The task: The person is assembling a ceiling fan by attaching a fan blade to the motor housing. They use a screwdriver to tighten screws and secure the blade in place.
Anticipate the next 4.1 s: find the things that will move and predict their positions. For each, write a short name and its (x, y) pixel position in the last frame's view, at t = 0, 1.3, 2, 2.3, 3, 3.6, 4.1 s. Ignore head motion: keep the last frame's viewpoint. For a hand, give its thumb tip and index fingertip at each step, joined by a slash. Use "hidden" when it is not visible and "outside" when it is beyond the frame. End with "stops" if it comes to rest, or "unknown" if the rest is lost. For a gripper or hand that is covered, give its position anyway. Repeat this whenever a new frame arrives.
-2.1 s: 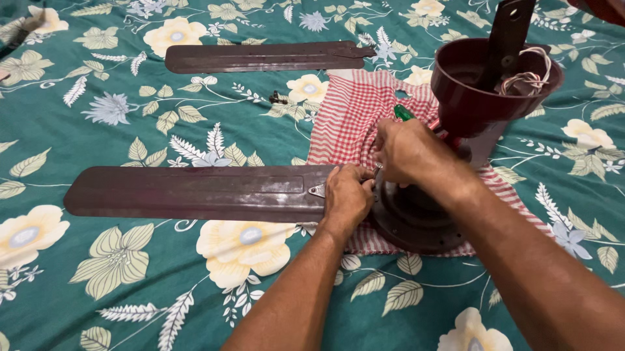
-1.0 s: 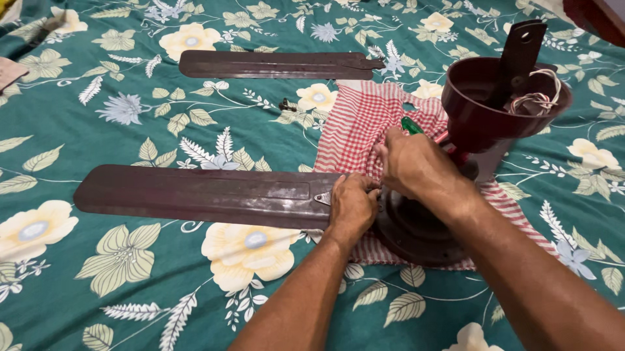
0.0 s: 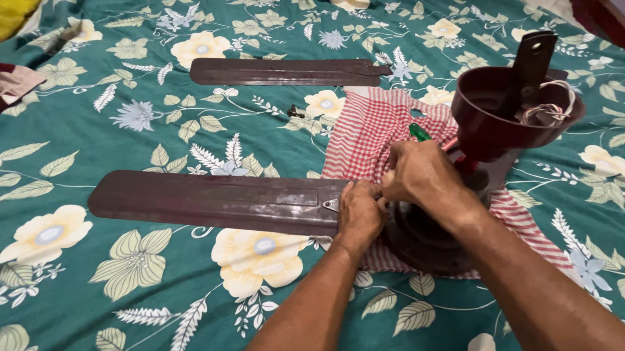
right hand: (390, 174)/(395, 164) (401, 179)/(392, 174) (392, 173)/(399, 164) (399, 175)/(383, 176) (407, 178)/(409, 168) (396, 176)/(389, 169) (393, 178)/(384, 167)

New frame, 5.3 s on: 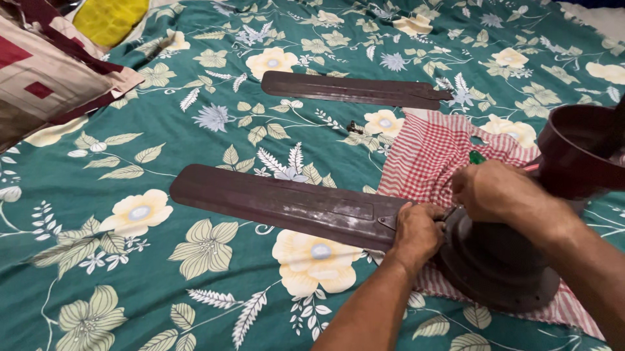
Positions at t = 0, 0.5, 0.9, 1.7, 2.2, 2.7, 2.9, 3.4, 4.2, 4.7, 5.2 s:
slim clear screwdriver: (453, 208) (454, 207) (456, 209) (457, 209) (457, 208) (457, 205) (456, 196) (464, 191) (475, 201) (472, 194) (470, 190)
left hand: (443, 225)/(447, 214) (443, 225)/(446, 216) (442, 225)/(446, 217) (442, 226)/(446, 216) (447, 220)/(445, 217) (455, 220)/(452, 211) (452, 213)/(452, 209) (451, 215)/(451, 210) stops
right hand: (468, 198)/(460, 193) (459, 197)/(448, 197) (463, 202)/(449, 200) (463, 202)/(446, 186) (461, 198)/(462, 191) (465, 199)/(455, 194) (457, 200)/(444, 187) (455, 183)/(467, 173) (476, 182)/(486, 178) (471, 185)/(480, 177) (463, 181)/(479, 172)

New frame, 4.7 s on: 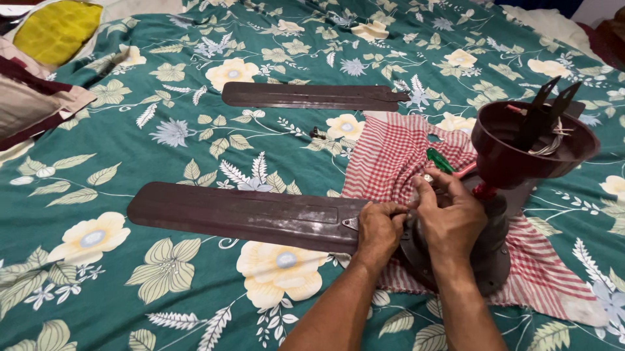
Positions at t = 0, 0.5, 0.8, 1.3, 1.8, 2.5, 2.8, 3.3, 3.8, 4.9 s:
left hand: (406, 214)/(407, 211) (409, 213)/(406, 208) (410, 214)/(406, 209) (410, 216)/(406, 211) (409, 216)/(406, 211) (409, 215)/(407, 211) (413, 221)/(408, 207) (394, 182)/(391, 180) (393, 181)/(418, 194) (393, 181)/(414, 201)
right hand: (419, 181)/(427, 172) (412, 177)/(426, 168) (418, 170)/(421, 159) (419, 172)/(422, 160) (417, 172)/(419, 159) (414, 172)/(422, 168) (420, 170)/(422, 163) (422, 173)/(423, 165) (419, 172)/(422, 162) (422, 176)/(428, 167)

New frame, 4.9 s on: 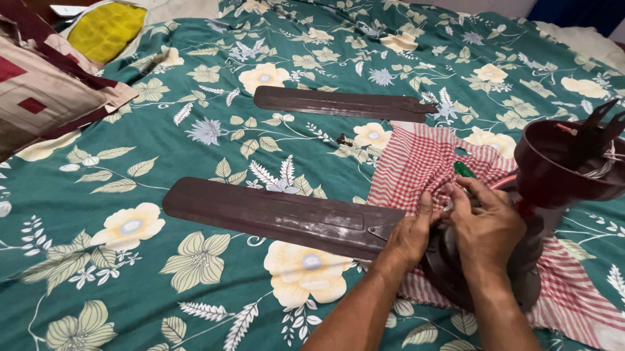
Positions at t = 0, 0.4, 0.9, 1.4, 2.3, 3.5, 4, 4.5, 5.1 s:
slim clear screwdriver: (448, 207) (447, 209) (448, 213) (443, 211) (447, 211) (451, 206) (451, 205) (450, 203) (407, 184)
left hand: (424, 192)/(442, 214) (428, 192)/(445, 212) (425, 199)/(446, 216) (430, 199)/(435, 223) (429, 216)/(441, 219) (426, 236)/(429, 211) (433, 230)/(431, 224) (431, 222)/(431, 216) (385, 183)/(391, 182)
right hand: (455, 188)/(461, 179) (454, 190)/(460, 180) (455, 190)/(458, 180) (455, 194)/(459, 179) (451, 197)/(450, 180) (445, 197)/(457, 181) (444, 199)/(452, 187) (443, 199)/(448, 194) (392, 185)/(392, 181)

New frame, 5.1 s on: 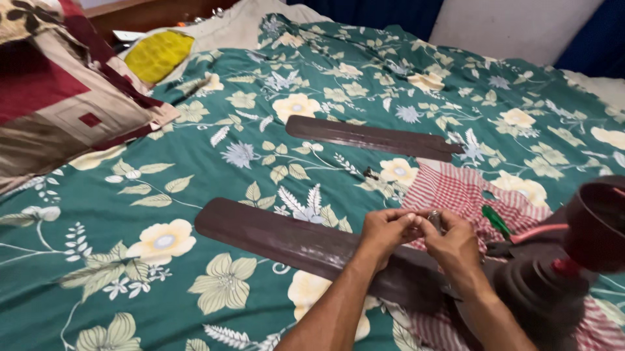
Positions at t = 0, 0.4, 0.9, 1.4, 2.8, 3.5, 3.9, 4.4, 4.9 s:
slim clear screwdriver: (435, 220) (402, 185) (399, 175) (402, 185) (389, 187) (405, 192) (454, 243) (475, 312) (471, 324)
small dark screw: (414, 218) (387, 183) (387, 170) (388, 164) (369, 161) hidden hidden hidden hidden
left hand: (411, 216)/(417, 216) (381, 181)/(383, 178) (385, 174)/(385, 168) (370, 178)/(365, 171) (363, 164)/(355, 154) (392, 172)/(381, 163) (442, 219)/(430, 208) (437, 238)/(434, 232) (443, 256)/(432, 248)
right hand: (419, 219)/(419, 215) (388, 184)/(390, 180) (389, 173)/(388, 171) (388, 168)/(388, 169) (381, 166)/(380, 165) (402, 166)/(402, 165) (452, 212)/(446, 211) (481, 268)/(475, 258) (479, 287)/(482, 273)

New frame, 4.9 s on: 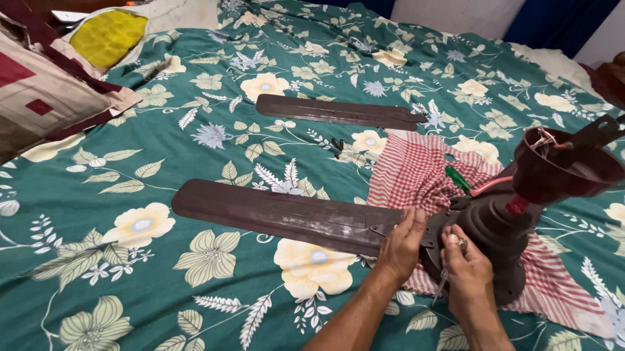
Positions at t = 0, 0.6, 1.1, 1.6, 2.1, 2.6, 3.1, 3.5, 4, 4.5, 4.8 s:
dark brown fan blade: (298, 218) (297, 218) (294, 217) (295, 218) (305, 209) (330, 189) (323, 150) (317, 126) (323, 108) (331, 111) (334, 110)
slim clear screwdriver: (446, 272) (446, 272) (459, 291) (422, 297) (409, 269) (421, 243) (412, 200) (398, 169) (397, 147) (401, 147) (402, 146)
left hand: (421, 211)/(410, 209) (416, 210)/(412, 207) (427, 244)/(423, 221) (417, 226)/(412, 213) (385, 206)/(384, 219) (325, 198)/(329, 209) (292, 161)/(289, 162) (294, 131)/(294, 129) (308, 112)/(306, 106) (319, 111)/(318, 111) (325, 107)/(323, 109)
right hand: (451, 238)/(453, 228) (452, 238)/(453, 229) (445, 246)/(437, 256) (409, 253)/(406, 262) (409, 234)/(411, 235) (432, 201)/(436, 201) (427, 161)/(432, 161) (410, 131)/(410, 136) (401, 127)/(404, 124) (405, 127)/(409, 122) (408, 125)/(410, 120)

